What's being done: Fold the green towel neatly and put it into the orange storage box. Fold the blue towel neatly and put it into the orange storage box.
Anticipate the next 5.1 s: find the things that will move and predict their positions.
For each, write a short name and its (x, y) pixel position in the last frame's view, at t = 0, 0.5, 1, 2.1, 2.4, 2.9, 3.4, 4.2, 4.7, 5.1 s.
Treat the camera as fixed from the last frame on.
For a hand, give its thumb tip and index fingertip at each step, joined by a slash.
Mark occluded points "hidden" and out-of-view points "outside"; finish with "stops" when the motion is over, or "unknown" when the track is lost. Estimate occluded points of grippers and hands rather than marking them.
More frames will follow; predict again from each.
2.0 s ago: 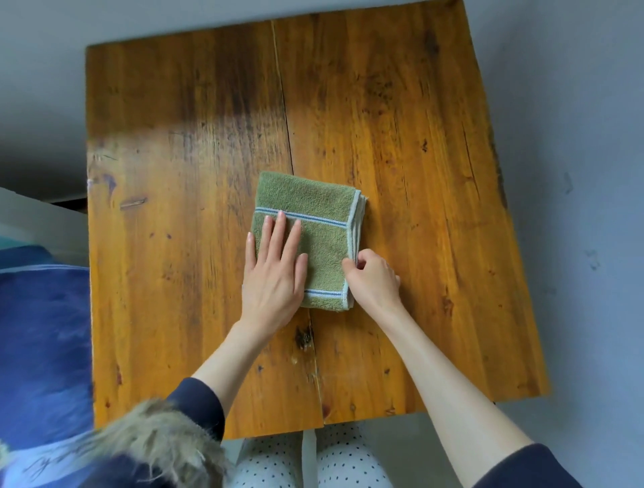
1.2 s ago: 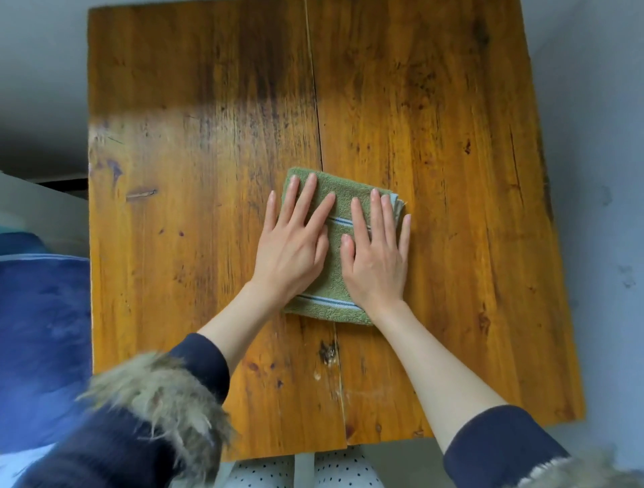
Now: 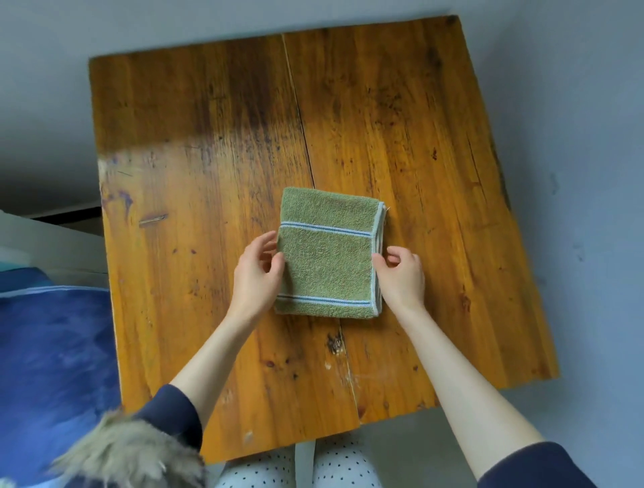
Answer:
green striped towel: (330, 254) (326, 282) (291, 343) outside outside outside outside outside stops
left hand: (279, 253)/(276, 231) (288, 278)/(290, 272) (239, 353)/(235, 339) outside outside outside outside outside outside outside
right hand: (375, 252)/(386, 247) (362, 275)/(363, 276) (328, 315)/(328, 302) outside outside outside outside outside outside outside

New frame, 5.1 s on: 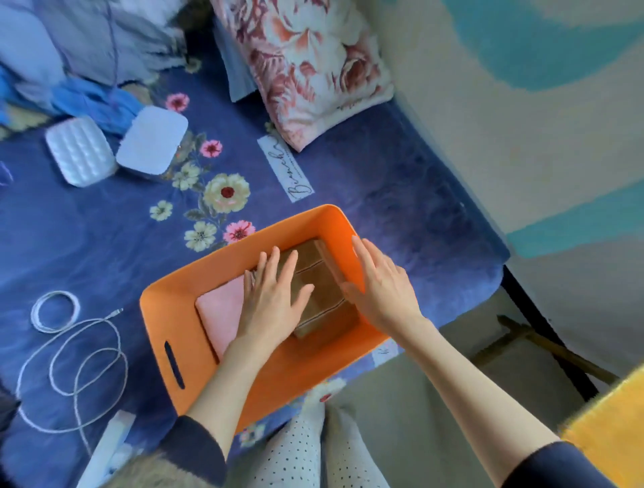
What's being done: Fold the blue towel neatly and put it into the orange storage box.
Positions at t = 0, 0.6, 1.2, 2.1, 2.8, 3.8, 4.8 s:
left hand: (310, 281)/(293, 247) outside unknown
right hand: (346, 281)/(354, 234) outside unknown

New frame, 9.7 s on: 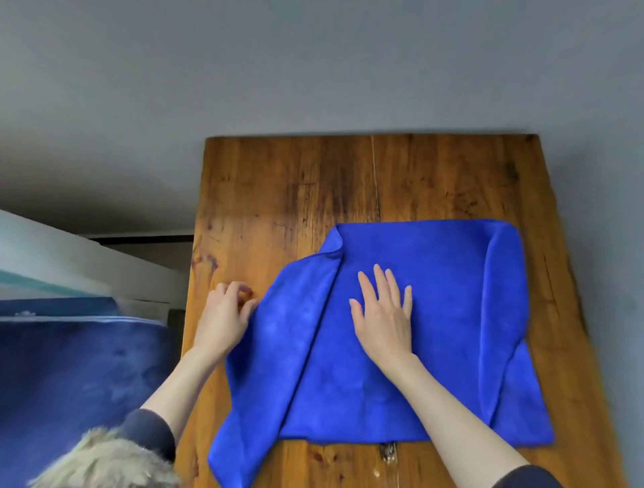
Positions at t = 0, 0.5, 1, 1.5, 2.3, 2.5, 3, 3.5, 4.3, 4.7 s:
blue towel: (377, 337) (363, 329) (360, 329) (355, 324) (359, 328) (352, 327) (359, 328) (352, 329) (393, 336) (404, 328)
left hand: (254, 300)/(248, 291) (227, 275)/(221, 276) (225, 250)/(229, 236) (221, 244)/(216, 246) (189, 278)/(187, 287) (174, 266)/(173, 273) (172, 324)/(160, 321) (327, 351)/(329, 316) (481, 340)/(467, 310) (486, 344)/(474, 310)
right hand: (354, 309)/(363, 284) (339, 305)/(357, 278) (339, 304)/(358, 276) (340, 303)/(358, 276) (340, 303)/(358, 276) (340, 303)/(358, 276) (340, 304)/(358, 277) (391, 329)/(396, 312) (575, 282)/(570, 283) (594, 288)/(584, 292)

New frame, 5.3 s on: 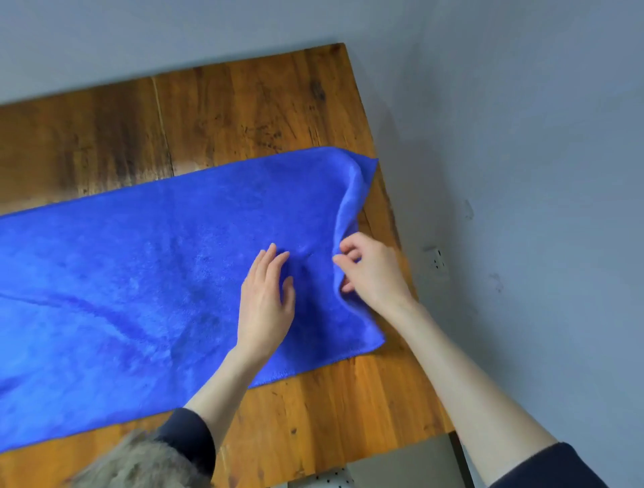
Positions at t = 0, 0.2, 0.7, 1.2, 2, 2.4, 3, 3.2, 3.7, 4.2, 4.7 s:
blue towel: (181, 297) (169, 298) (163, 294) (104, 311) outside (63, 323) (173, 322) (201, 339) (201, 357) (200, 362) (189, 354)
left hand: (284, 278)/(286, 256) (262, 298)/(271, 295) (299, 302)/(293, 311) (194, 324)/(189, 333) outside (24, 385)/(12, 356) (160, 362)/(130, 321) (177, 378)/(159, 318) (99, 320)/(109, 296) (79, 302)/(70, 311) (36, 289)/(44, 289)
right hand: (338, 255)/(338, 256) (323, 253)/(316, 259) (332, 188)/(333, 194) (238, 160)/(244, 164) outside (115, 267)/(112, 230) (243, 348)/(267, 301) (268, 387)/(297, 345) (268, 262)/(278, 251) (265, 223)/(266, 232) (240, 196)/(235, 198)

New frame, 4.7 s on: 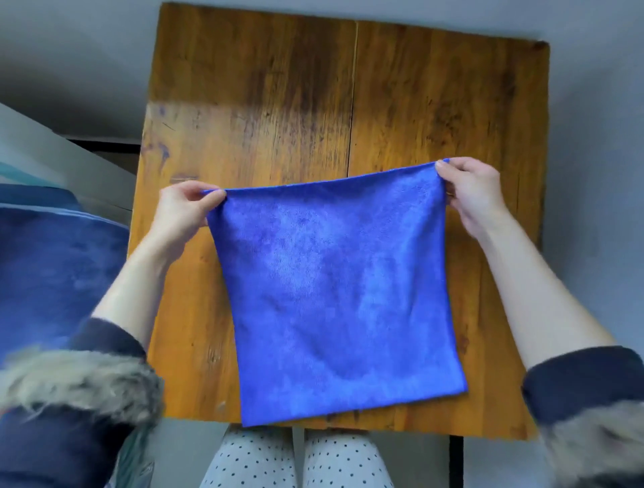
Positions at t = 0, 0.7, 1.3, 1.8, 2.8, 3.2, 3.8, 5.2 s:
blue towel: (340, 294) (342, 298) (342, 303) (305, 285) hidden hidden hidden (305, 327)
left hand: (223, 192)/(228, 194) (240, 203)/(237, 200) (245, 220)/(233, 217) (124, 154)/(125, 163) unknown
right hand: (434, 166)/(435, 167) (400, 176)/(401, 176) (411, 181)/(413, 186) (522, 167)/(527, 168) unknown

